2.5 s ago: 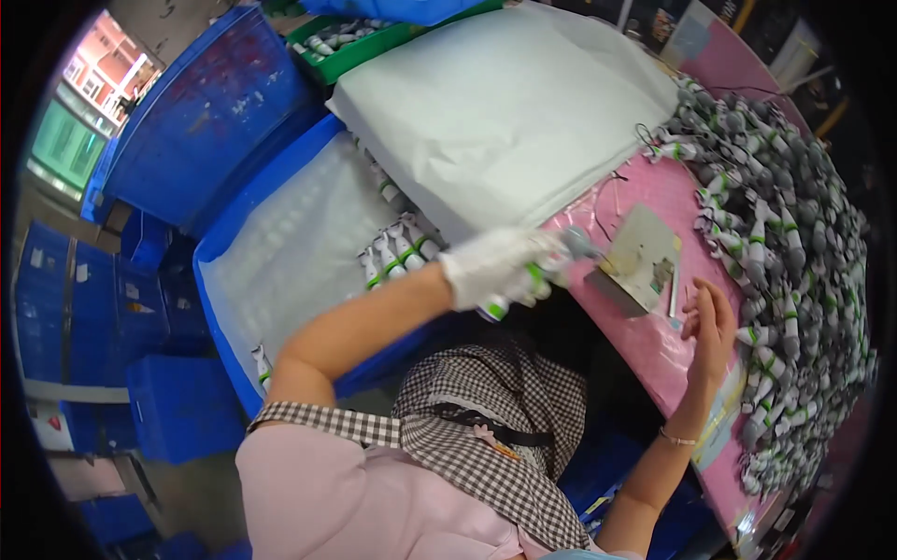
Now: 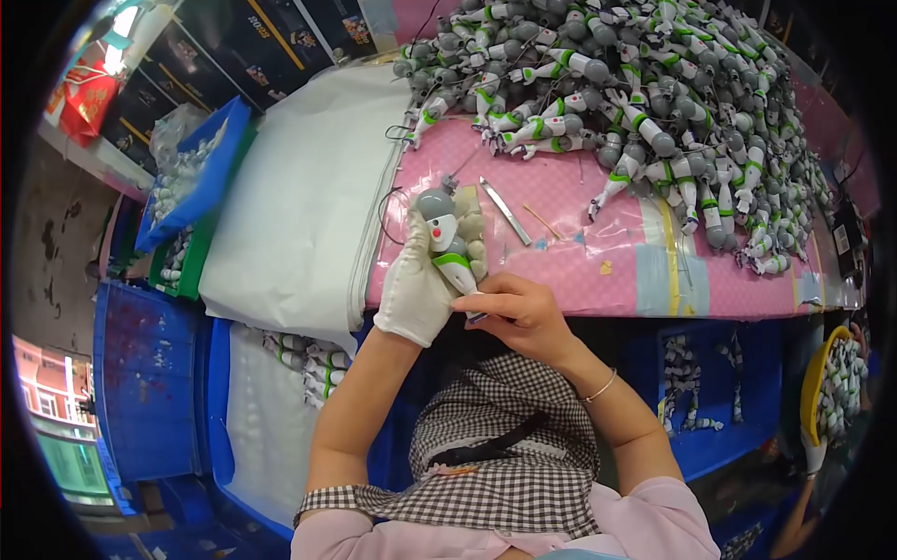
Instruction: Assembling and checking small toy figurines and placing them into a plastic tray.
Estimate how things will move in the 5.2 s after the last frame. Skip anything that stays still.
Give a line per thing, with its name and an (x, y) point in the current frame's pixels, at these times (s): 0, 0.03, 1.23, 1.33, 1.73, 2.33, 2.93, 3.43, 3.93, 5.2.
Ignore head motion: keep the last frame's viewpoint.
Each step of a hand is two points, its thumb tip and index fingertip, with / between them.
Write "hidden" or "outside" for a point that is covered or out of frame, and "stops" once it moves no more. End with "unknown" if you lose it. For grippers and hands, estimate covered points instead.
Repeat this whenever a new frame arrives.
white and green toy arm with grey ball joint: (448, 252) (443, 256) (452, 298) (453, 299) (458, 289) (252, 337) (276, 387) (287, 369) (291, 367) hidden
left hand: (415, 215)/(459, 211) (410, 218)/(455, 215) (434, 264)/(463, 267) (436, 264)/(463, 265) (443, 257)/(463, 259) (232, 320)/(250, 313) (285, 393)/(291, 386) (293, 382)/(297, 372) (296, 368)/(289, 376) (288, 340)/(278, 335)
right hand: (477, 325)/(465, 301) (479, 326)/(465, 301) (495, 236)/(496, 253) (495, 237)/(496, 255) (496, 232)/(500, 249) (598, 237)/(592, 229) (596, 226)/(589, 218) (597, 230)/(593, 223) (597, 231)/(592, 224) (568, 253)/(566, 244)

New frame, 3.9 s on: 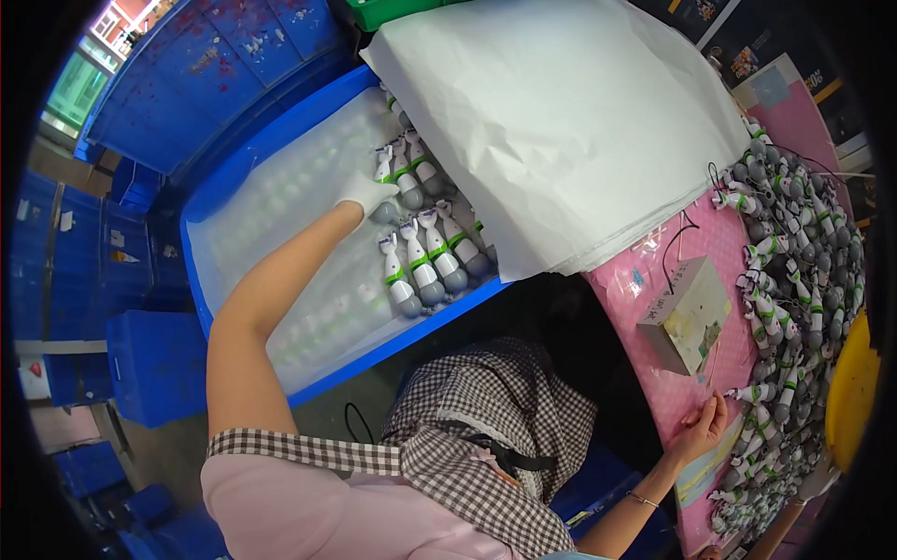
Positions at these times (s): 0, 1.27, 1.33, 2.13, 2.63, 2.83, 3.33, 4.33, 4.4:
left hand: (391, 191)/(371, 187) (412, 159)/(409, 145) (391, 152)/(391, 139) (374, 131)/(380, 116) (436, 94)/(435, 87) (473, 66)/(471, 53) (459, 149)/(451, 131) (525, 309)/(531, 296) (528, 329)/(540, 312)
right hand: (714, 399)/(716, 390) (694, 391)/(698, 384) (693, 381)/(698, 375) (701, 361)/(698, 359) (719, 349)/(686, 354) (724, 355)/(686, 355) (709, 363)/(679, 370) (709, 381)/(691, 384) (710, 379)/(691, 382)

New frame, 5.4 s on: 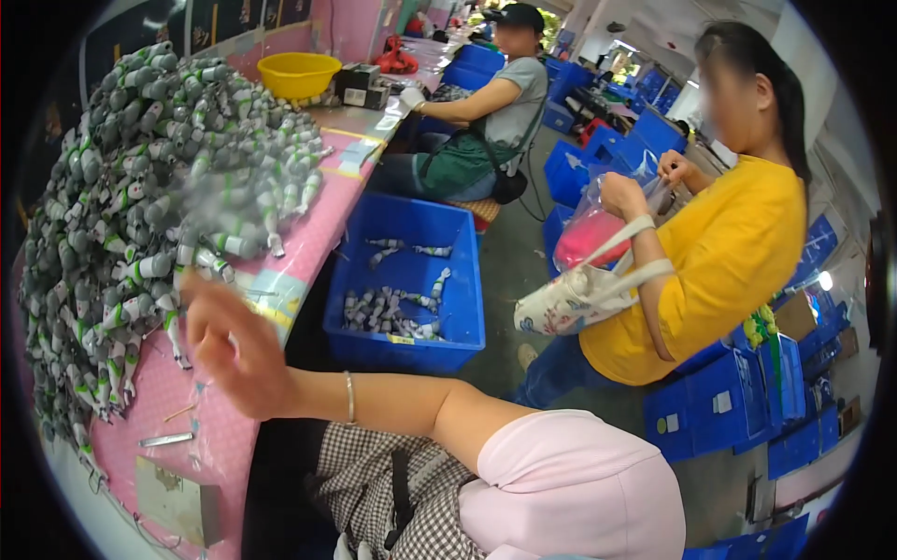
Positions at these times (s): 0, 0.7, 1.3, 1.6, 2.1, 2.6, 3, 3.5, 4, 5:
white and green toy arm with grey ball joint: (269, 218) (269, 218) (270, 209) (221, 301) (198, 547) (244, 472) (253, 455) (197, 469) (160, 477) (144, 473)
thin wooden stick: (179, 412) (179, 412) (179, 412) (179, 412) (179, 412) (206, 421) (230, 429) (177, 379) (162, 403) (170, 472)
left hand: (362, 541)/(343, 531) (372, 540)/(347, 535) (319, 447)/(294, 430) (197, 311)/(176, 305) (170, 553)/(176, 529) (254, 458)/(230, 448) (261, 441)/(235, 432) (166, 480)/(182, 450) (132, 490)/(133, 464) (118, 454)/(124, 451)
right hand: (193, 344)/(177, 302) (364, 207)/(352, 186) (267, 232)/(280, 210) (236, 319)/(229, 295) (216, 497)/(220, 501) (203, 376)/(201, 373) (247, 424)/(233, 423) (184, 382)/(178, 378) (202, 455)/(183, 455) (177, 459)/(170, 465)

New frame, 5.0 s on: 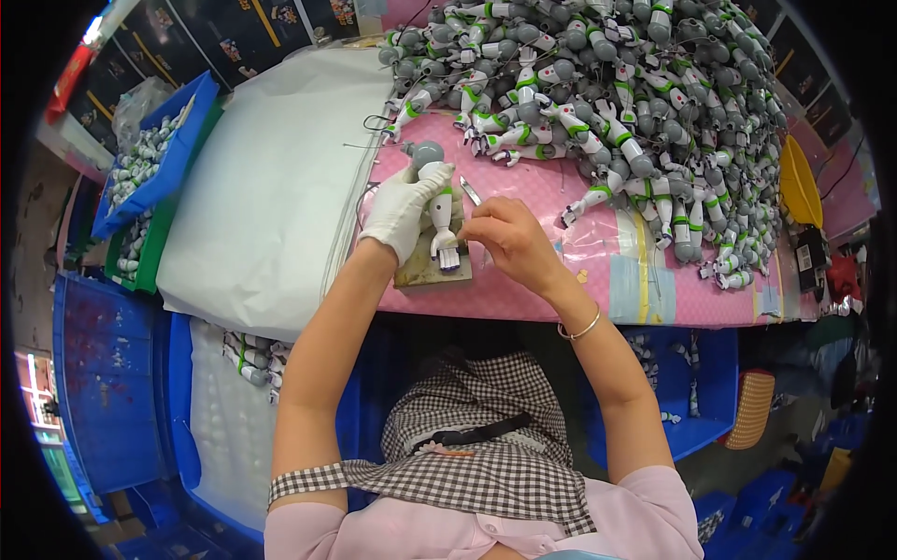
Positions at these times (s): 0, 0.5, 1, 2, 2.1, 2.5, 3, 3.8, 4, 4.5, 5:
white and green toy arm with grey ball joint: (439, 199) (438, 201) (439, 202) (443, 206) (443, 205) (441, 206) (407, 225) (422, 291) (443, 323) (455, 326) (432, 305)
thin wooden stick: (461, 235) (458, 240) (452, 220) hidden hidden hidden (525, 238) (537, 245) hidden hidden hidden
left hand: (445, 166)/(447, 168) (445, 168)/(444, 168) (450, 167)/(445, 167) (461, 172)/(445, 180) (463, 171)/(448, 178) (457, 172)/(445, 174) (356, 194)/(408, 177) (386, 247)/(444, 240) (413, 277)/(470, 283) (473, 326)/(462, 318) (433, 274)/(446, 275)
right hand: (475, 238)/(468, 233) (477, 244)/(472, 237) (469, 228)/(463, 222) (469, 226)/(457, 214) (469, 228)/(457, 215) (476, 227)/(463, 218) (533, 242)/(532, 236) (500, 280)/(489, 270) (531, 209)/(512, 200) (483, 239)/(475, 247) (480, 231)/(479, 245)

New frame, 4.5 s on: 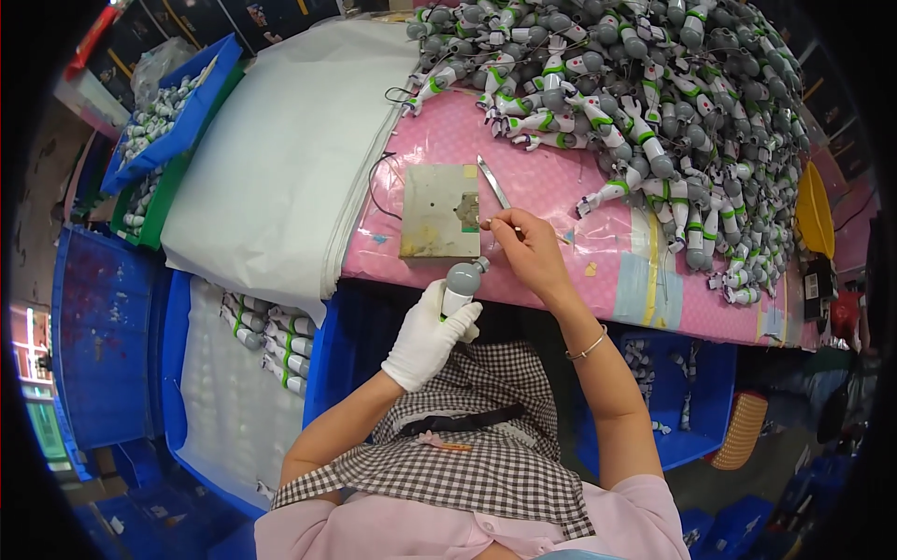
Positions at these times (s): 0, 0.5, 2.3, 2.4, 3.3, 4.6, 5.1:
white and green toy arm with grey ball joint: (457, 305) (436, 280) hidden hidden (438, 274) (447, 276) (447, 278)
left hand: (475, 306)/(465, 299) (441, 248)/(453, 252) (422, 292)/(440, 281) (433, 272)/(444, 254) (451, 261)/(455, 246) (455, 248)/(467, 248) (452, 248)/(467, 253)
right hand: (495, 220)/(486, 227) (493, 211)/(490, 226) (462, 210)/(463, 207) (462, 209)/(461, 205) (467, 226)/(474, 224) (492, 218)/(494, 228) (491, 218)/(495, 228)

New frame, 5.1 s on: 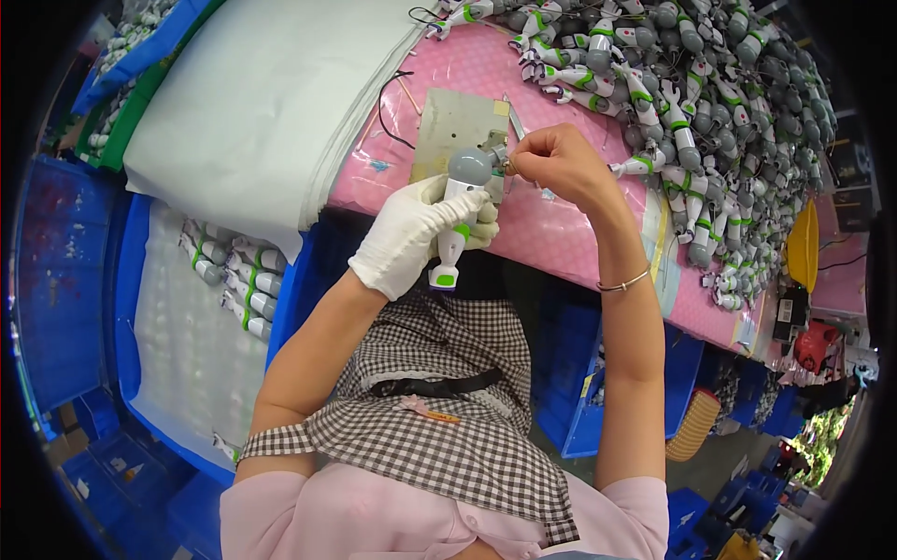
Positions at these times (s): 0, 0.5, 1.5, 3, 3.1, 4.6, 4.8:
white and green toy arm with grey ball joint: (457, 220) (459, 223) (434, 220) hidden hidden (253, 356) (253, 356)
white and green toy arm with grey ball joint: hidden hidden hidden hidden hidden (429, 260) (449, 275)
left hand: (477, 187)/(488, 196) (478, 181)/(491, 189) (475, 183)/(488, 193) (241, 346)/(242, 332) (260, 314)/(262, 298) (407, 182)/(466, 208) (475, 242)/(481, 245)
right hand: (516, 163)/(516, 175) (519, 156)/(519, 167) (518, 153)/(528, 166) (565, 80)/(566, 76) (573, 79)/(574, 74) (548, 154)/(524, 143) (558, 170)/(538, 161)

